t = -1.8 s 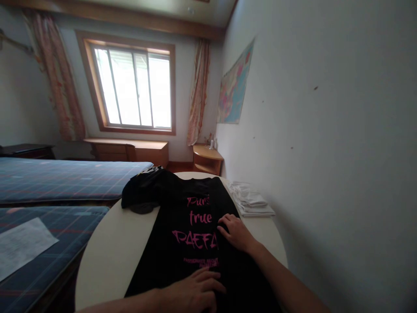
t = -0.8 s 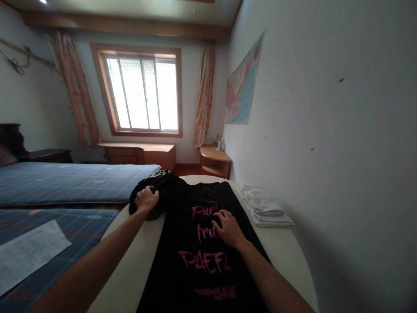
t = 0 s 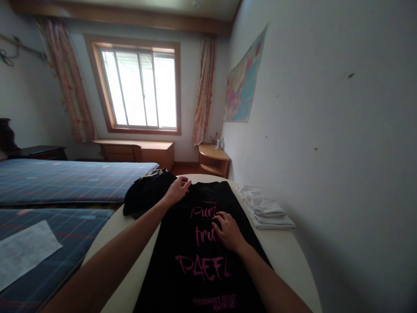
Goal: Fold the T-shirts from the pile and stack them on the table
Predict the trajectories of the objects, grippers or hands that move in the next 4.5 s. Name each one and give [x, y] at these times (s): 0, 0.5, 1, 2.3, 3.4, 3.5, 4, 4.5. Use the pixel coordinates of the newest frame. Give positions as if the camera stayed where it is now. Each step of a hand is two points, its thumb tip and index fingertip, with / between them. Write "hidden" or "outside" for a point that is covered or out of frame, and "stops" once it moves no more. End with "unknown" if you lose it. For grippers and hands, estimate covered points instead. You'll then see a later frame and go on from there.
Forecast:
black T-shirt with pink lettering: [204, 246] [205, 244] [202, 237] [204, 238] [218, 239] [218, 239] [218, 238] [217, 241]
left hand: [190, 182]/[188, 181] [168, 213]/[171, 203] [163, 220]/[174, 214] [169, 208]/[166, 203] [203, 239]/[209, 221] [207, 247]/[212, 226] [207, 257]/[214, 232] [203, 242]/[206, 220]
right hand: [213, 222]/[212, 220] [204, 203]/[205, 203] [184, 186]/[188, 179] [198, 192]/[199, 191] [210, 201]/[207, 188] [211, 200]/[208, 188] [207, 206]/[208, 198] [207, 217]/[210, 207]

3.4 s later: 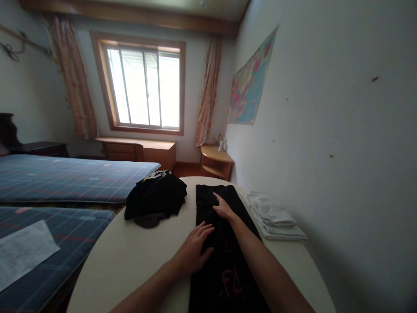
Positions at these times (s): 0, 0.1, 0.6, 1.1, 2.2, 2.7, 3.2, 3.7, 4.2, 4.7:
left hand: [209, 250]/[215, 229] [213, 258]/[219, 235] [214, 270]/[221, 242] [209, 253]/[212, 228] [207, 267]/[214, 265] [194, 240]/[201, 235] [203, 256]/[213, 249] [219, 271]/[224, 274] [222, 287]/[229, 287] outside/[242, 286]
right hand: [215, 206]/[212, 192] [216, 206]/[212, 193] [213, 213]/[213, 203] [212, 224]/[214, 213] [220, 242]/[214, 236] outside/[174, 302] [211, 285]/[205, 284] [228, 252]/[222, 252] [228, 247]/[220, 239] [221, 244]/[222, 245]

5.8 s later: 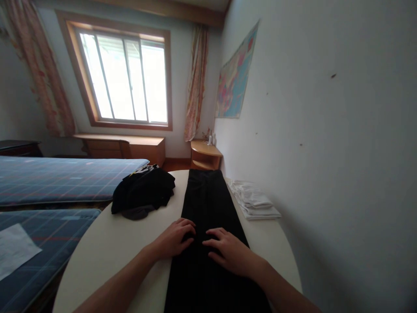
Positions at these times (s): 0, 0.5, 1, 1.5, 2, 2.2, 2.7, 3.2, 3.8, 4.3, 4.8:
black T-shirt with pink lettering: [206, 231] [212, 237] [213, 238] [211, 250] [212, 224] [210, 222] [209, 225] [206, 269] [206, 252] [209, 256] [208, 251]
left hand: [192, 240]/[196, 236] outside/[200, 303] [178, 297]/[191, 295] outside/[186, 299] [187, 203]/[190, 193] [188, 218]/[191, 202] [185, 268]/[190, 265] [191, 242]/[191, 242] [191, 215]/[191, 204] [188, 259]/[185, 250] [181, 241]/[182, 233]
right hand: [210, 256]/[202, 245] outside/[218, 287] [245, 301]/[227, 294] outside [239, 208]/[228, 196] [229, 220]/[222, 210] [234, 269]/[225, 265] [222, 306]/[221, 302] [216, 243]/[212, 232] [237, 275]/[238, 261] [242, 248]/[239, 242]

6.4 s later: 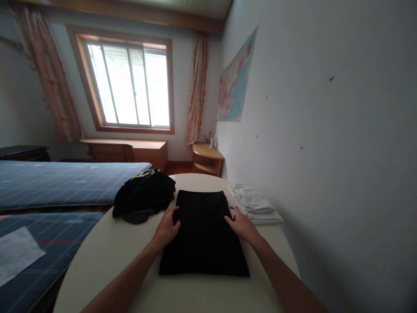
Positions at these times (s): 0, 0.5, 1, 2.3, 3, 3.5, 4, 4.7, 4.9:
black T-shirt with pink lettering: [204, 233] [204, 233] [202, 229] [200, 257] [201, 261] [199, 257] [197, 289] [198, 289] [201, 280]
left hand: [177, 220]/[179, 208] [175, 221]/[181, 212] [179, 219]/[183, 213] [181, 220]/[182, 211] [180, 219]/[182, 215] [180, 204]/[183, 197] [158, 266]/[173, 257] [196, 252]/[199, 234] [196, 252]/[198, 234]
right hand: [228, 217]/[229, 208] [229, 219]/[227, 214] [197, 286]/[187, 247] [215, 220]/[215, 212] [217, 219]/[216, 216] [222, 206]/[223, 199] [238, 267]/[224, 253] [203, 248]/[203, 236] [203, 254]/[205, 237]

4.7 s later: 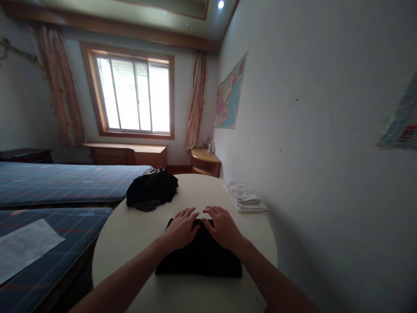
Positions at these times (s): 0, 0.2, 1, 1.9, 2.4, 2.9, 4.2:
black T-shirt with pink lettering: [199, 250] [201, 248] [196, 244] [217, 224] [233, 188] hidden [243, 188]
left hand: [198, 226]/[200, 215] [197, 229]/[198, 218] [180, 216]/[176, 219] [192, 198]/[194, 200] [192, 207]/[191, 203] [192, 207]/[191, 202] [156, 197]/[152, 191]
right hand: [203, 220]/[203, 214] [202, 229]/[204, 220] [205, 231]/[207, 220] [217, 216]/[215, 215] [232, 176]/[233, 176] unknown

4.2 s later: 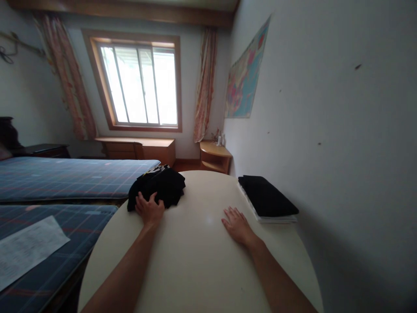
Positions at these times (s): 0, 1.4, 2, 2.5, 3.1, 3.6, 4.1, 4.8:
plain black T-shirt: [158, 189] [192, 227] [204, 251] [205, 266] [202, 267] [199, 262] [201, 261] [195, 265]
left hand: [159, 201]/[155, 193] [222, 238]/[222, 235] [212, 236]/[209, 234] [202, 230]/[206, 216] [191, 223]/[194, 217] [186, 202]/[184, 202] [218, 229]/[212, 208] [200, 212]/[203, 207]
right hand: [223, 219]/[224, 210] [226, 224]/[222, 222] [230, 219]/[223, 212] [214, 223]/[208, 220] [226, 219]/[227, 218] [224, 227]/[228, 229] [223, 215]/[214, 209] [215, 235]/[213, 228]

